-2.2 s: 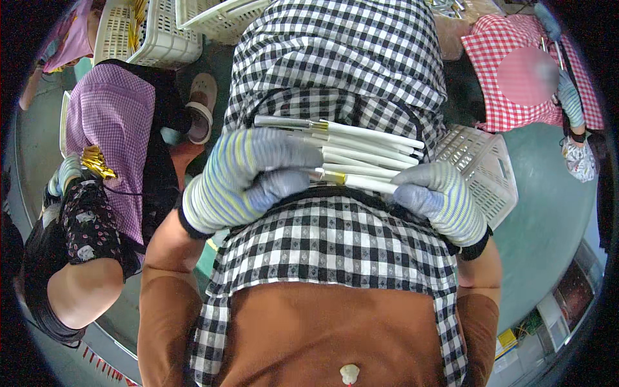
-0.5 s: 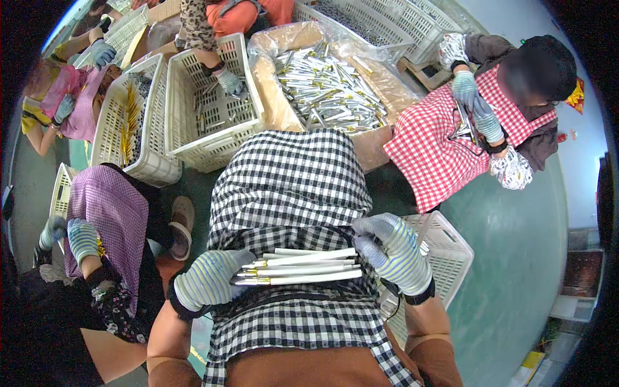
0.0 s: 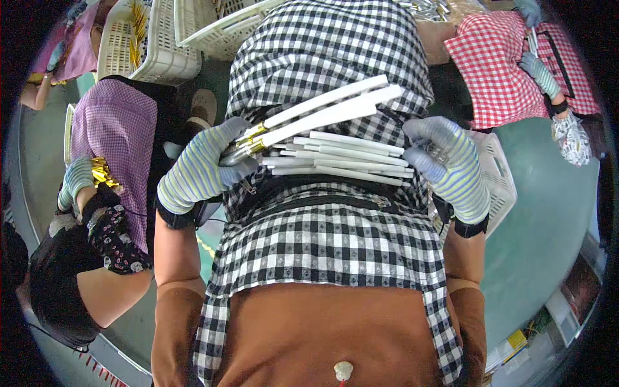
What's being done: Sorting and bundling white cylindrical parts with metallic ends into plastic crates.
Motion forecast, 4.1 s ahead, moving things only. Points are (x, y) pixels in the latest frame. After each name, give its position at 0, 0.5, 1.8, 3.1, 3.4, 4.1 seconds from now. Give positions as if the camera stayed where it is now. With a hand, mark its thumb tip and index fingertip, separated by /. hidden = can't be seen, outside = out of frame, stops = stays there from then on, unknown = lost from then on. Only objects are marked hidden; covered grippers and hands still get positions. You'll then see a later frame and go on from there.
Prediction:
bundle of white tubes with gold and silver ends: (309, 116) (350, 81) (405, 221) hidden hidden hidden
left hand: (253, 165)/(250, 127) (292, 162)/(301, 139) outside/(317, 1) outside/(331, 6) outside/(334, 4) (306, 2)/(336, 3)
right hand: (410, 154)/(412, 134) (383, 166)/(386, 117) (396, 218)/(402, 209) (423, 214)/(421, 216) (498, 218)/(495, 209) (361, 20)/(350, 12)

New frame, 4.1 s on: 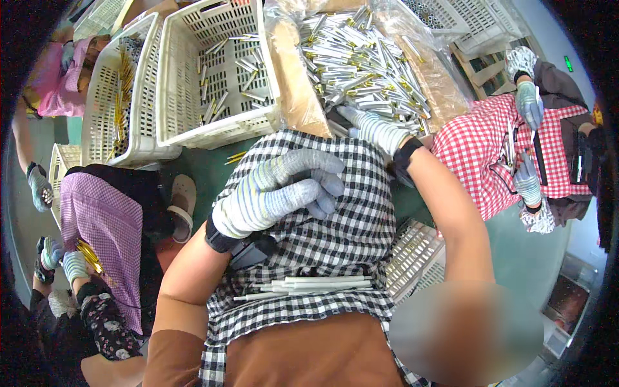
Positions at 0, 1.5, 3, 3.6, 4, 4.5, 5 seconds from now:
handful of white tubes and metallic parts: hidden hidden (363, 93) (376, 70) (401, 48) (438, 51) (466, 130)
left hand: (317, 188)/(338, 167) (334, 181)/(354, 165) (332, 172)/(350, 166) (331, 172)/(349, 166) (325, 168)/(347, 154) (327, 163)/(345, 147) (300, 144)/(319, 108)
right hand: (346, 125)/(336, 113) (355, 119)/(353, 91) (349, 137)/(342, 115) (366, 97)/(365, 77) (383, 63)/(382, 53) (424, 51)/(416, 43) (421, 164)/(405, 115)

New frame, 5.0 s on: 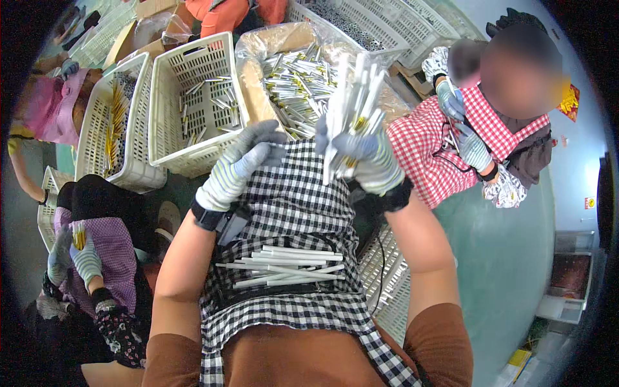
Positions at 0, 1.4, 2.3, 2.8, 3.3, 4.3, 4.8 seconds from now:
handful of white tubes and metallic parts: (352, 111) (262, 232) (292, 212) (283, 237) stops
white tube with gold and silver end: hidden hidden hidden hidden hidden (321, 243) (291, 267)
left hand: (261, 144)/(274, 125) (261, 261)/(253, 212) (264, 215)/(266, 197) (265, 240)/(270, 225) (244, 257)/(243, 250) (223, 256)/(236, 241) (250, 278)/(252, 260)
right hand: (333, 140)/(323, 117) (282, 255)/(275, 206) (320, 227)/(323, 209) (293, 256)/(294, 214) (329, 285)/(332, 229) (343, 256)/(338, 247) (347, 273)/(336, 259)

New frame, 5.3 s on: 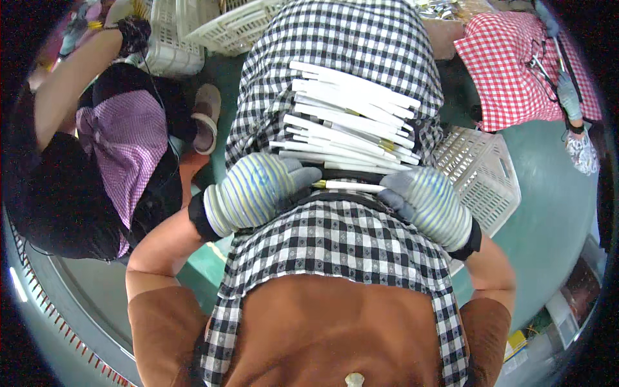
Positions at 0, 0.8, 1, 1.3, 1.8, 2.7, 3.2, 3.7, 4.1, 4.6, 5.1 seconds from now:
white tube with gold and silver end: hidden hidden hidden (347, 138) (431, 156) (396, 151) (362, 205) (349, 205) (356, 189) stops
left hand: (301, 201)/(314, 177) (316, 150)/(332, 135) (334, 162)/(350, 137) (308, 144)/(324, 126) (373, 162)/(395, 126) (319, 161)/(318, 123) (302, 211)/(302, 184) (310, 209)/(295, 194) (283, 179)/(287, 155) (318, 138)/(334, 121) (369, 155)/(373, 147)
right hand: (388, 197)/(392, 195) (353, 166)/(361, 148) (357, 169)/(362, 155) (382, 149)/(386, 134) (370, 163)/(364, 132) (445, 181)/(443, 152) (402, 218)/(396, 200) (378, 213)/(372, 200) (403, 175)/(406, 157) (402, 189)/(402, 167) (436, 189)/(426, 172)

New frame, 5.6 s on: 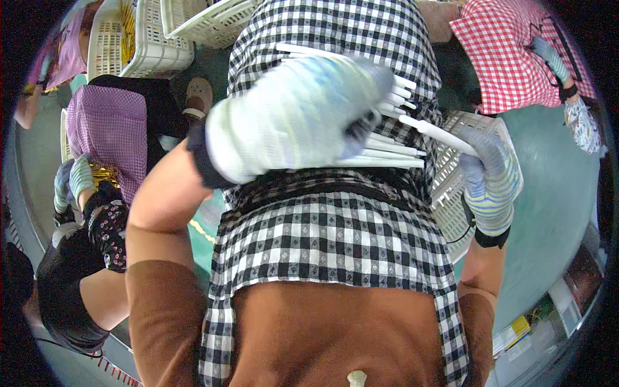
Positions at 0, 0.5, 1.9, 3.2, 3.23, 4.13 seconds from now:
white tube with gold and silver end: (433, 132) (384, 134) (346, 159) hidden hidden hidden
white tube with gold and silver end: hidden hidden (358, 122) (425, 120) (421, 118) (366, 138)
left hand: (350, 113)/(362, 100) (281, 111)/(261, 108) (282, 159)/(292, 144) (275, 134)/(277, 108) (276, 135)/(278, 108) (274, 141)/(281, 117)
right hand: (462, 153)/(462, 137) (432, 160)/(433, 130) (384, 146)/(383, 124) (437, 186)/(426, 141) (434, 197)/(414, 147) (424, 156)/(399, 133)

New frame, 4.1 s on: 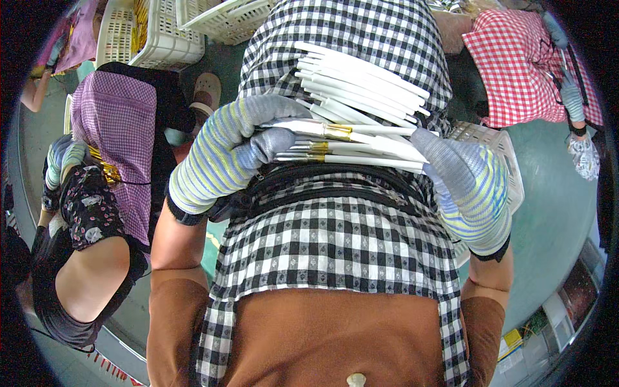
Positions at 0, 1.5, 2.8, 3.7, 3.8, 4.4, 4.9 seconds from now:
white tube with gold and silver end: (383, 144) (361, 170) hidden hidden hidden hidden hidden
bundle of white tubes with gold and silver ends: hidden hidden (341, 124) (237, 73) (273, 74) (385, 189) (303, 46)
left hand: (297, 141)/(300, 117) (300, 163)/(320, 146) (266, 163)/(275, 137) (258, 149)/(261, 125) (270, 156)/(275, 133) (330, 181)/(346, 153) (320, 139)/(316, 117)
right hand: (434, 166)/(415, 142) (396, 182)/(393, 162) (425, 166)/(429, 143) (413, 140)/(419, 122) (412, 137)/(419, 120) (417, 164)/(425, 158) (435, 139)/(437, 125)

